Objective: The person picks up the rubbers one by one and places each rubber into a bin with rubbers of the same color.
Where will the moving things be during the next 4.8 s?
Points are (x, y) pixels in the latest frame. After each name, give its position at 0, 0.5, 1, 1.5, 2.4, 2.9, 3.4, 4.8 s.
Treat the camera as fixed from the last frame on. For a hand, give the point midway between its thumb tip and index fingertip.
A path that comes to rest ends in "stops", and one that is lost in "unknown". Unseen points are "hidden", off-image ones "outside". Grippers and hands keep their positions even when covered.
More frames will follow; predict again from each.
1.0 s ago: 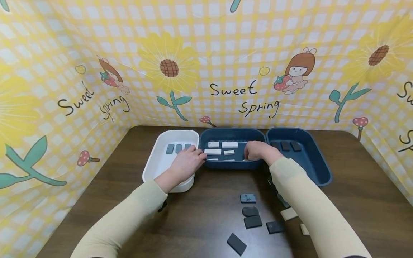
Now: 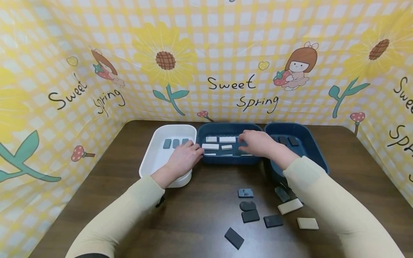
large black rectangular rubber: (234, 238) (234, 238) (234, 238) (235, 240) (246, 208) (271, 173) (286, 151) (286, 154)
left hand: (196, 154) (196, 154) (197, 155) (196, 154) (196, 155) (211, 152) (241, 156) (257, 160)
right hand: (232, 147) (226, 180) (223, 231) (223, 239) (235, 206) (261, 173) (276, 152) (277, 151)

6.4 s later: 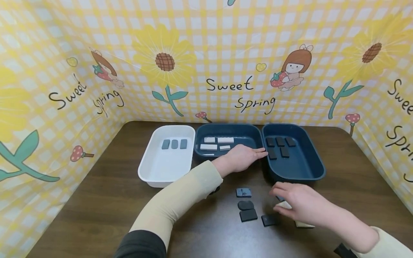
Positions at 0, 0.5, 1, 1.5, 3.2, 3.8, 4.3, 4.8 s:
black rectangular rubber: (270, 220) (269, 221) (268, 220) (272, 214) hidden hidden (296, 153) (297, 153)
right hand: (263, 203) (259, 225) (257, 221) (259, 215) (286, 148) unknown

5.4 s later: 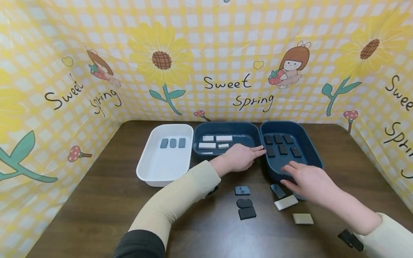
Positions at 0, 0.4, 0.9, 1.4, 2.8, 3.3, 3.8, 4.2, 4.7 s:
black rectangular rubber: (247, 213) (247, 213) (247, 213) (244, 212) (284, 171) (283, 158) (276, 164) stops
right hand: (272, 177) (257, 196) (239, 215) (237, 218) (273, 172) (274, 160) (268, 164) stops

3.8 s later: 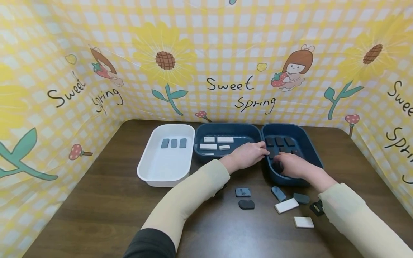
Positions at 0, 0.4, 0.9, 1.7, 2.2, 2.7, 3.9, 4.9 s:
black rounded rubber: (247, 204) (247, 204) (247, 204) (247, 204) (247, 204) (247, 204) (245, 207) (272, 197)
right hand: (269, 167) (268, 166) (268, 167) (279, 174) (261, 199) (240, 208) (237, 208) (261, 199)

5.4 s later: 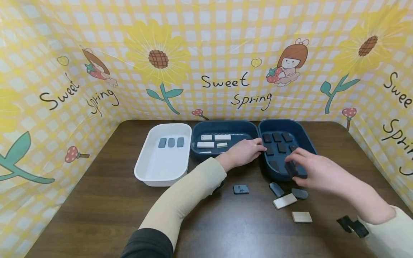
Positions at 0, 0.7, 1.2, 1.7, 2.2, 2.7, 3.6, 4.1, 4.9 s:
black rounded rubber: (291, 168) (294, 157) (286, 162) stops
blue rectangular rubber with dark marks: (241, 189) (241, 189) (241, 189) (241, 189) (241, 189) (243, 189) (234, 183) (209, 173) (165, 153)
left hand: (256, 152) (256, 152) (255, 152) (256, 152) (248, 163) (239, 185) (227, 183) (205, 173) (161, 155)
right hand: (281, 171) (283, 159) (275, 163) (275, 161) (271, 172) (270, 174) (269, 175) (248, 166) (190, 177)

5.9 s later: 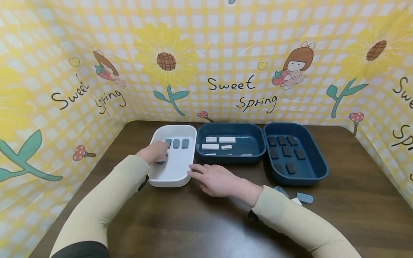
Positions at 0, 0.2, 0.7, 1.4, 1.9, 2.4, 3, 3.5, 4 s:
left hand: (160, 156) (160, 156) (161, 155) (148, 144) (145, 154) stops
right hand: (187, 179) (187, 179) (187, 179) (187, 179) (187, 179) (214, 164) (259, 188) (265, 197) (263, 200)

